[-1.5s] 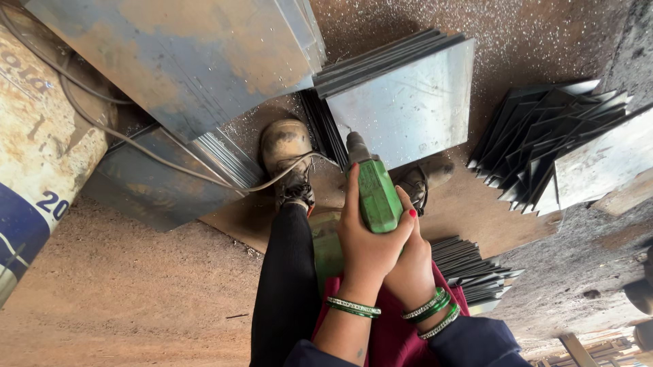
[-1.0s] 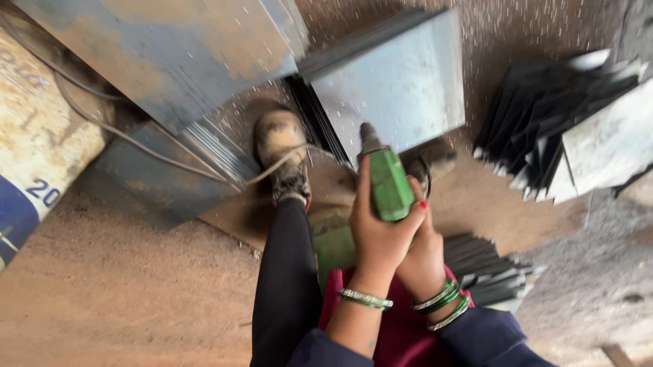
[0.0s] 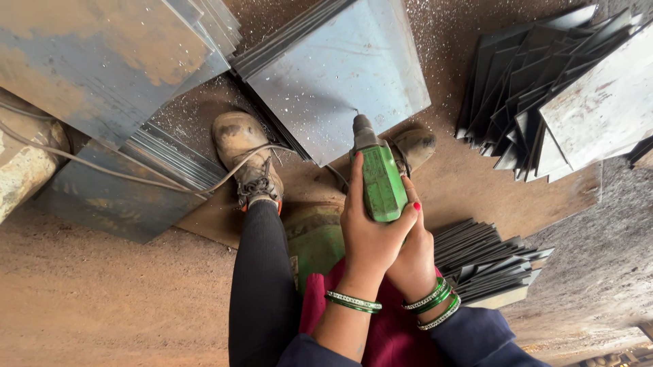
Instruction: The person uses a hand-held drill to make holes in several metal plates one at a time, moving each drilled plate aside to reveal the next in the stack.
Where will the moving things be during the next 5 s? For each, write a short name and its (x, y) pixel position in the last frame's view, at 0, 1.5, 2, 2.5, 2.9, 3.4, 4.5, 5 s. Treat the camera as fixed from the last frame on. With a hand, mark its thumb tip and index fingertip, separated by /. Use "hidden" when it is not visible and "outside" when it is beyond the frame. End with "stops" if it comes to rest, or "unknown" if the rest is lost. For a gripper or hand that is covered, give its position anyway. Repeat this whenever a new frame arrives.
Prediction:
green electric drill: (379, 175) (379, 170) (383, 167) (386, 166) (381, 167) (375, 157) (366, 147) (366, 143)
left hand: (413, 205)/(358, 152) (417, 198)/(358, 146) (420, 191)/(364, 139) (421, 190)/(366, 137) (418, 188)/(363, 137) (411, 186)/(355, 135) (403, 171)/(342, 119) (401, 166)/(344, 116)
right hand: (367, 225)/(409, 176) (368, 218)/(410, 169) (372, 215)/(412, 167) (375, 215)/(414, 167) (373, 214)/(410, 165) (372, 204)/(405, 156) (360, 199)/(402, 145) (360, 196)/(394, 142)

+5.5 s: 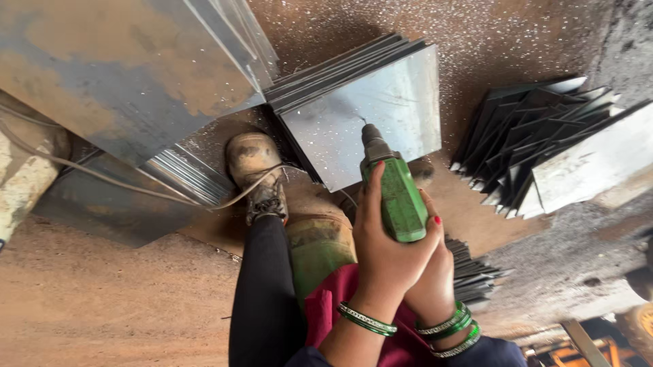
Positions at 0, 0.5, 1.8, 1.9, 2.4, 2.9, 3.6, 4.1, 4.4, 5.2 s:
green electric drill: (397, 192) (393, 201) (332, 264) (331, 262) (339, 264) (344, 273) (301, 280) (314, 265) (322, 263) (368, 243)
blue-grey metal plate: (365, 115) (365, 115) (332, 80) (339, 81) (359, 133) (314, 106) (348, 211) (544, 228) (572, 179) (572, 179)
left hand: (432, 223)/(381, 166) (424, 235)/(383, 177) (371, 50)/(376, 24) (383, 59)/(388, 27) (417, 157)/(446, 120) (412, 169)/(405, 164) (411, 240)/(404, 239) outside outside (381, 248)/(366, 210)
right hand: (383, 241)/(421, 195) (380, 246)/(407, 205) (317, 304)/(352, 253) (315, 303)/(350, 252) (322, 300)/(355, 252) (329, 312)/(361, 257) (288, 339)/(315, 264) (297, 318)/(330, 249) (304, 320)/(339, 249) (345, 294)/(387, 244)

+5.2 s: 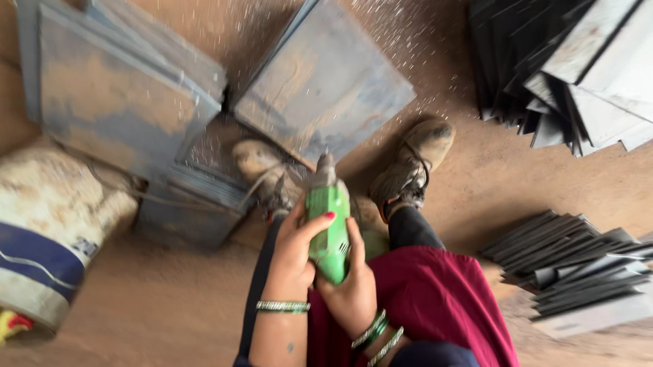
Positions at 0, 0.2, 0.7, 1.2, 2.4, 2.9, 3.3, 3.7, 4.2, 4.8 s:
green electric drill: (328, 219) (325, 217) (331, 207) (329, 207) (327, 191) (329, 189) (331, 190) (327, 185) (309, 166) (302, 160)
left hand: (331, 220)/(324, 190) (329, 215)/(319, 182) (334, 203)/(323, 173) (333, 202)/(322, 173) (352, 212)/(298, 164) (354, 212)/(308, 165) (355, 209)/(310, 163) (354, 209)/(309, 160) (333, 187)/(297, 151) (329, 181)/(289, 143)
right hand: (318, 271)/(354, 218) (313, 265)/(352, 215) (322, 253)/(358, 205) (319, 251)/(355, 203) (316, 240)/(358, 191) (320, 233)/(358, 189) (322, 235)/(362, 188) (315, 235)/(352, 183) (311, 221)/(336, 165) (298, 214)/(326, 156)

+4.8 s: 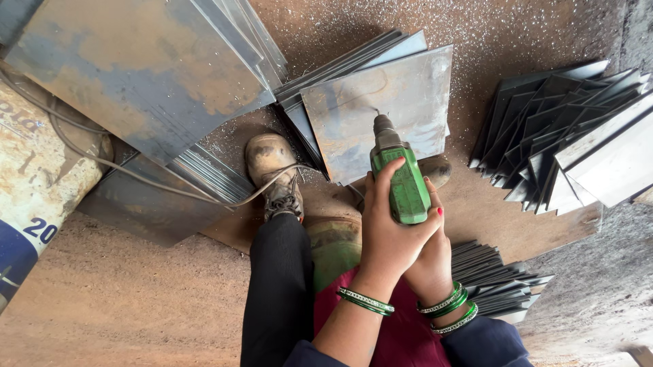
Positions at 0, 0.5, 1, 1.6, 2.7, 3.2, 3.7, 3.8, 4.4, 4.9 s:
green electric drill: (401, 178) (403, 174) (407, 173) (400, 177) (379, 165) (380, 162) (378, 159) (376, 162) (376, 157) (393, 186)
left hand: (436, 211)/(400, 158) (434, 202)/(404, 152) (438, 198)/(406, 148) (435, 196)/(398, 151) (415, 186)/(368, 147) (415, 182)/(368, 144) (415, 176)/(370, 141) (414, 176)/(369, 140) (411, 177)/(368, 140) (424, 205)/(381, 166)
right hand: (379, 232)/(419, 180) (381, 225)/(431, 179) (400, 213)/(417, 177) (388, 221)/(419, 173) (379, 215)/(408, 159) (382, 214)/(416, 159) (374, 215)/(410, 153) (375, 214)/(406, 154) (374, 213)/(408, 154) (393, 233)/(402, 192)

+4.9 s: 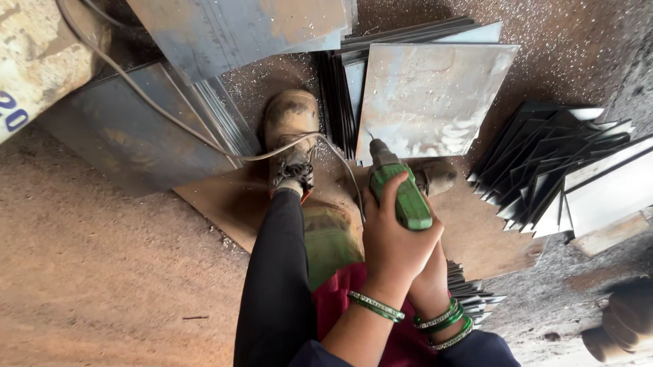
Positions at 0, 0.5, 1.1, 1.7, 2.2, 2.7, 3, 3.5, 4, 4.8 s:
green electric drill: (402, 192) (402, 184) (405, 185) (404, 185) (405, 185) (405, 185) (402, 183) (394, 181) (395, 188) (352, 236)
left hand: (434, 217)/(404, 169) (438, 215)/(404, 166) (438, 215)/(405, 165) (437, 215)/(403, 166) (437, 216)/(404, 165) (438, 215)/(405, 166) (435, 211)/(402, 162) (428, 208)/(403, 165) (426, 211)/(404, 170) (392, 176)/(378, 145)
right hand: (384, 238)/(402, 200) (385, 240)/(419, 198) (386, 243)/(419, 202) (382, 241)/(421, 196) (385, 239)/(415, 199) (386, 241)/(412, 203) (383, 234)/(418, 192) (376, 234)/(419, 193) (373, 235)/(417, 193) (337, 270)/(379, 225)

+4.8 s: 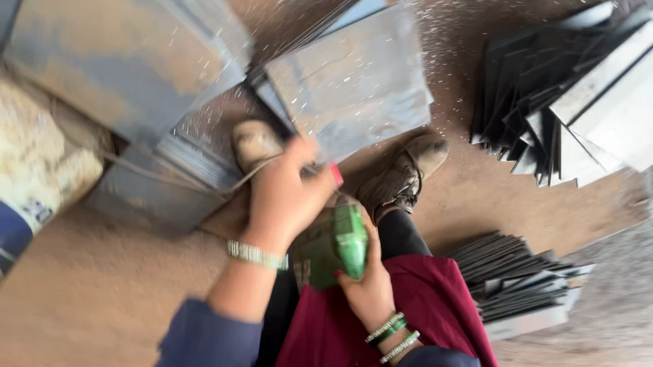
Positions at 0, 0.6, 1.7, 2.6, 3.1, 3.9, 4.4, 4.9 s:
green electric drill: (347, 236) (330, 238) hidden (343, 229) (338, 203) (344, 198) stops
rust-stained metal plate: (352, 87) (349, 73) (571, 203) (637, 116) stops
left hand: (333, 173)/(315, 150) (301, 71)/(267, 34) (643, 345)/(582, 324) (335, 206)/(328, 199) (335, 187)/(334, 177) (341, 181)/(342, 172) stops
right hand: (340, 272)/(373, 220) (319, 269)/(354, 221) (311, 269)/(334, 232) (334, 274)/(370, 221) (333, 242)/(358, 193) (338, 240)/(365, 190) stops

